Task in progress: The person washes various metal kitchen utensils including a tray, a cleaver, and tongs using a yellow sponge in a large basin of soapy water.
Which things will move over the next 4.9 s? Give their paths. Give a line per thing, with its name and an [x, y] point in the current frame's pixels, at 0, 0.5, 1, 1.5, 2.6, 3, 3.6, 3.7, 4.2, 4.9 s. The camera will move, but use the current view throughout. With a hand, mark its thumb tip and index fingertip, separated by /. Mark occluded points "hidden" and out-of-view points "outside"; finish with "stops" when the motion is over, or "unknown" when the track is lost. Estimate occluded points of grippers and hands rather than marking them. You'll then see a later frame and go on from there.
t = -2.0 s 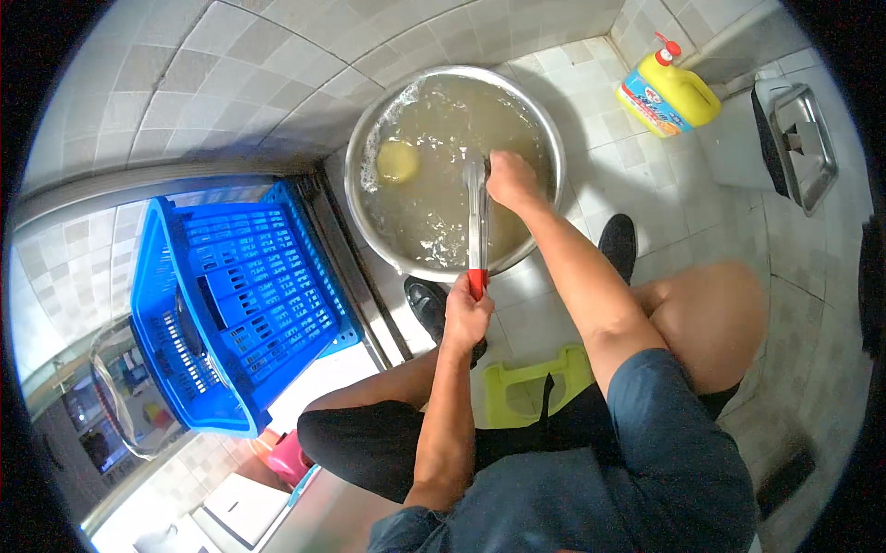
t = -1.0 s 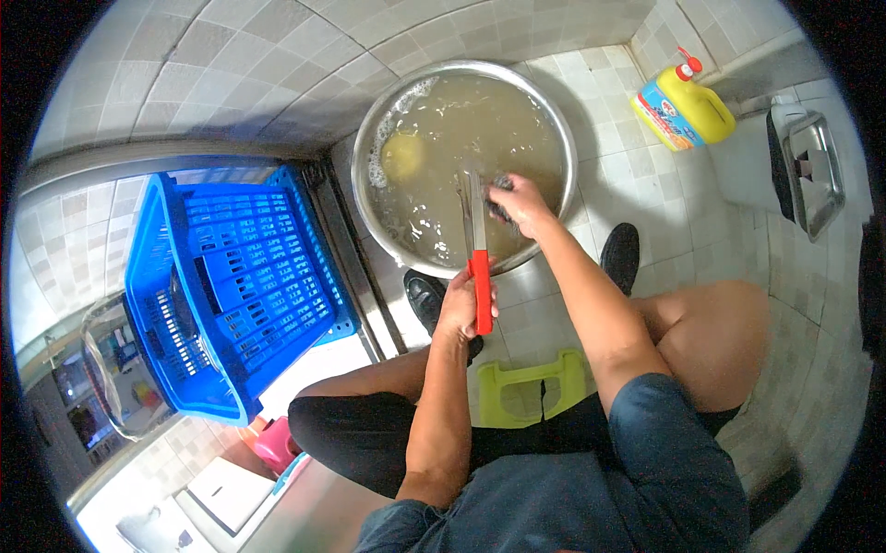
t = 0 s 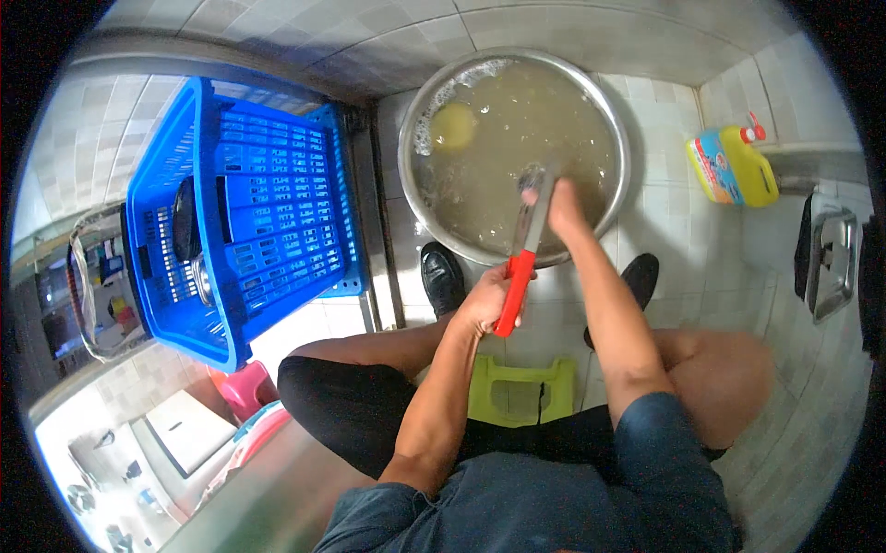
steel wool scourer: [532, 181] [530, 176] [544, 188] [540, 171] [529, 180] [553, 158] [582, 181] [565, 187] [548, 159] [532, 182]
left hand: [532, 277]/[538, 276] [533, 280]/[538, 279] [531, 281]/[534, 281] [536, 277]/[540, 275] [516, 266]/[525, 261] [516, 245]/[530, 254] [529, 245]/[524, 246] [527, 245]/[523, 245] [529, 263]/[522, 263] [523, 255]/[515, 257]
right hand: [534, 189]/[540, 188] [538, 176]/[547, 166] [536, 189]/[547, 179] [552, 163]/[542, 169] [521, 175]/[530, 172] [543, 156]/[539, 175] [572, 177]/[577, 178] [561, 173]/[562, 173] [540, 155]/[549, 164] [531, 180]/[548, 166]

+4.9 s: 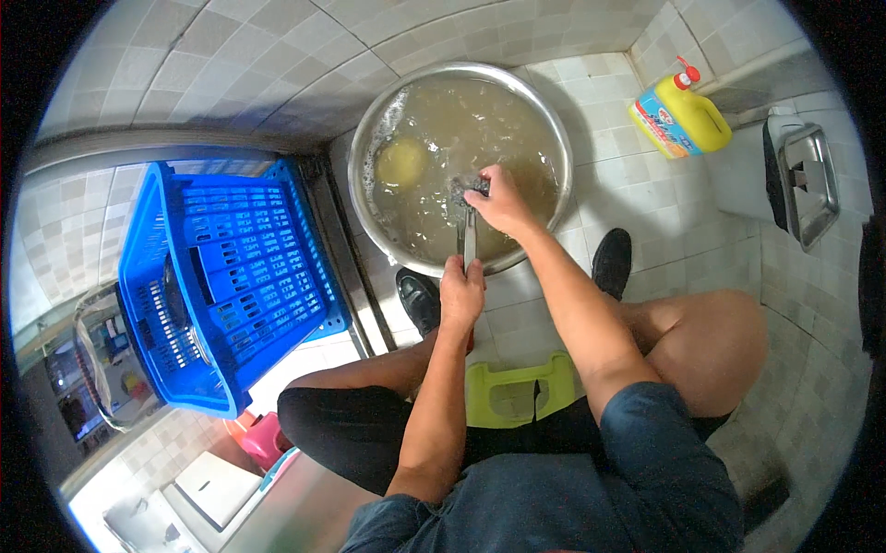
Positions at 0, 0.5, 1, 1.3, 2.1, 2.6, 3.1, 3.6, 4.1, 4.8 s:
metal tongs with red handle: [468, 252] [471, 255] [472, 254] [490, 257] [469, 253] [466, 258] [438, 244] [470, 247] [471, 249] [447, 252]
steel wool scourer: [471, 191] [503, 185] [472, 186] [497, 156] [465, 185] [501, 178] [470, 185] [482, 178] [492, 183] [498, 165]
left hand: [477, 262]/[472, 266] [474, 263]/[478, 277] [461, 253]/[474, 270] [485, 263]/[493, 281] [475, 258]/[479, 271] [471, 267]/[474, 282] [433, 249]/[453, 267] [462, 251]/[474, 276] [465, 255]/[473, 280] [450, 276]/[442, 272]
right hand: [468, 189]/[483, 171] [499, 170]/[498, 176] [457, 192]/[466, 185] [493, 151]/[503, 152] [456, 185]/[472, 166] [502, 156]/[508, 169] [460, 189]/[463, 181] [478, 175]/[489, 169] [484, 170]/[488, 174] [508, 156]/[518, 162]

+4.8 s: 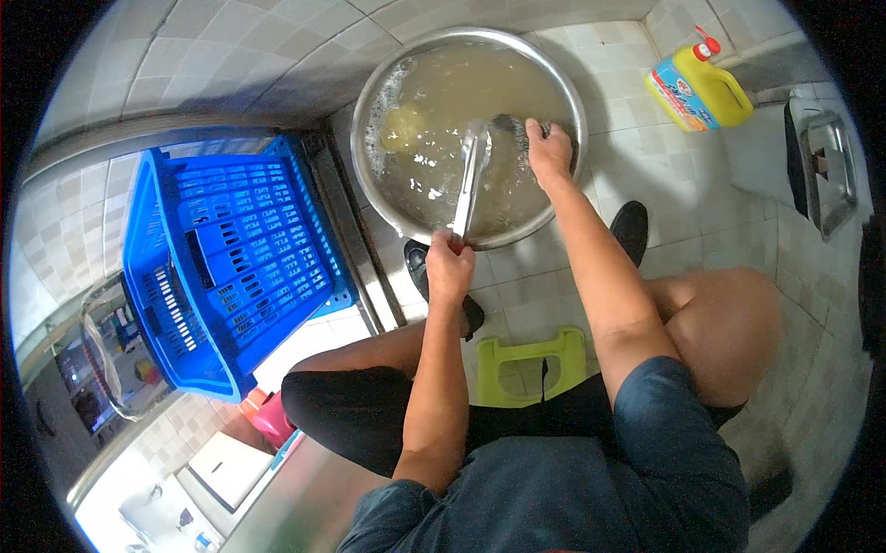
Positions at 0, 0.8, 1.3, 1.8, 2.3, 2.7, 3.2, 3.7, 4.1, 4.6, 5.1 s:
metal tongs with red handle: [461, 221] [469, 204] [473, 210] [458, 198] [489, 220] [440, 217] [473, 215] [465, 212] [457, 208] [464, 208] [471, 209]
steel wool scourer: [515, 131] [477, 180] [505, 140] [489, 180] [509, 126] [525, 151] [489, 131] [523, 140] [482, 173] [477, 157] [519, 140]
left hand: [464, 246]/[456, 242] [474, 233]/[460, 217] [476, 233]/[459, 222] [464, 221]/[470, 211] [490, 246]/[497, 222] [462, 237]/[473, 210] [479, 238]/[484, 214] [470, 231]/[479, 215] [458, 224]/[470, 218] [467, 223]/[475, 219] [476, 224]/[480, 225]
right hand: [526, 122]/[536, 130] [486, 188]/[483, 182] [511, 150]/[521, 139] [472, 182]/[471, 179] [507, 123]/[512, 120] [533, 129]/[537, 123] [477, 138]/[488, 118] [534, 128]/[541, 139] [463, 170]/[466, 166] [467, 153]/[482, 153] [512, 147]/[524, 151]

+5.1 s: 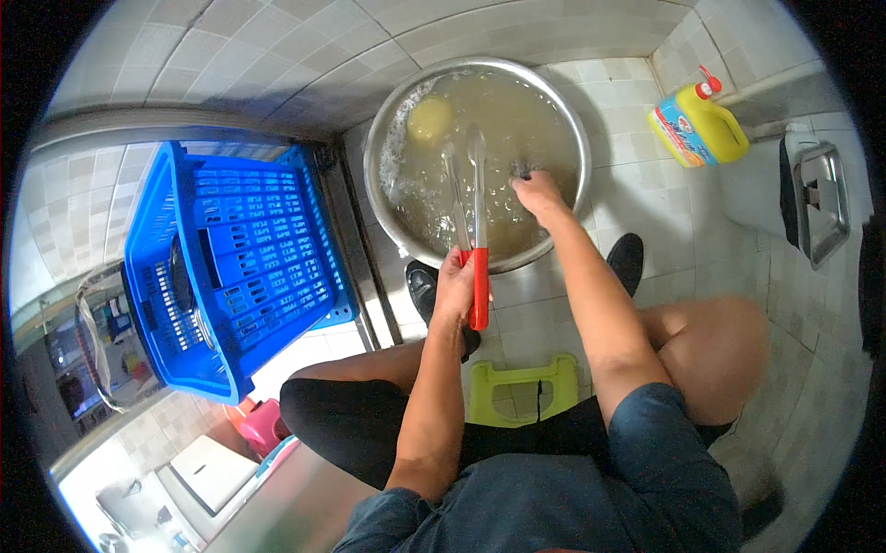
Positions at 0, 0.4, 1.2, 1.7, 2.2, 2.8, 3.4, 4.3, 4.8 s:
metal tongs with red handle: [472, 235] [460, 235] [491, 245] [458, 229] [508, 237] [484, 210] [512, 215] [446, 211] [444, 215]
left hand: [477, 249]/[480, 251] [466, 245]/[467, 249] [503, 263]/[516, 274] [465, 243]/[484, 251] [516, 262]/[527, 258] [464, 213]/[484, 221] [423, 139]/[438, 160] [328, 122]/[348, 145] [253, 134]/[306, 148]
right hand: [514, 177]/[525, 181] [519, 148]/[509, 152] [492, 148]/[486, 160] [464, 226]/[451, 233] [552, 152]/[543, 155] [489, 209]/[489, 204] [530, 229]/[513, 227] [499, 230]/[474, 225] [515, 216]/[489, 209]

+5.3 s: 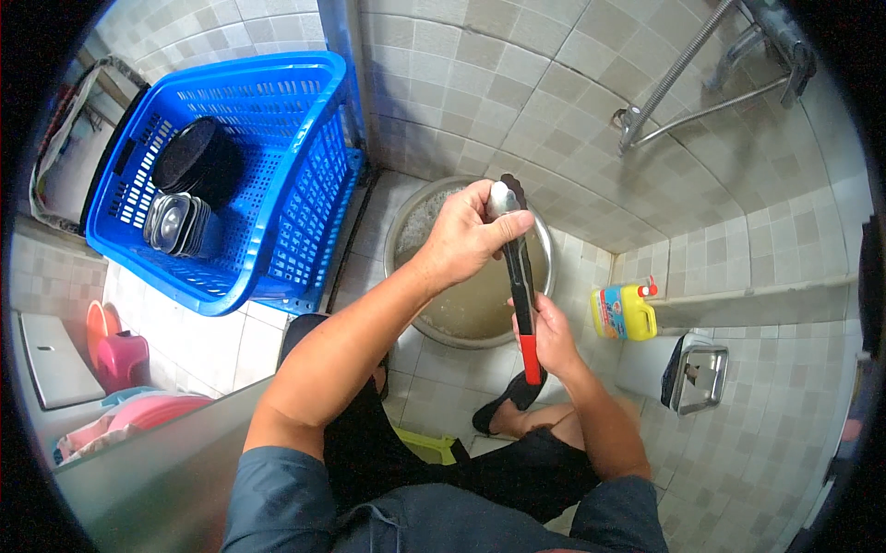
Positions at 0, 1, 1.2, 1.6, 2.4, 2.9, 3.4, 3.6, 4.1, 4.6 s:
metal tongs with red handle: [521, 286] [530, 304] [531, 304] [530, 308] [547, 295] [535, 293] [526, 278] [525, 281] [529, 286] [542, 283]
left hand: [527, 215]/[521, 213] [506, 239]/[504, 222] [502, 220]/[499, 226] [491, 189]/[488, 222] [538, 287]/[533, 299] [507, 232]/[503, 257] [513, 273]/[506, 261] [518, 287]/[509, 277] [506, 234]/[511, 256] [544, 289]/[544, 294]
right hand: [526, 307]/[516, 304] [527, 329]/[507, 332] [531, 333]/[509, 337] [532, 338]/[509, 344] [538, 309]/[520, 317] [534, 313]/[509, 330] [522, 337]/[519, 311] [523, 339]/[520, 311] [532, 332]/[518, 315] [557, 310]/[536, 335]

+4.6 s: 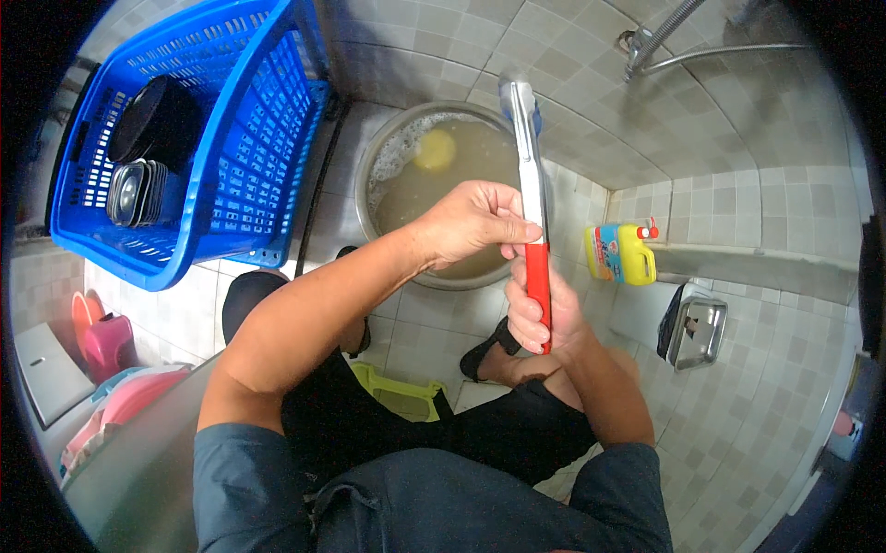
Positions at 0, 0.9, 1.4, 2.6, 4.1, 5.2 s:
metal tongs with red handle: [533, 218] [513, 216] [501, 224] [501, 222] [495, 230] [492, 233]
left hand: [537, 227]/[536, 232] [505, 191]/[503, 200] [493, 132]/[487, 155] [464, 108]/[482, 141] [456, 120]/[463, 141] [460, 136]/[466, 147]
right hand: [551, 251]/[526, 280] [506, 279]/[507, 303] [497, 300]/[504, 321] [492, 290]/[504, 304] [493, 292]/[506, 313] [491, 296]/[503, 316]

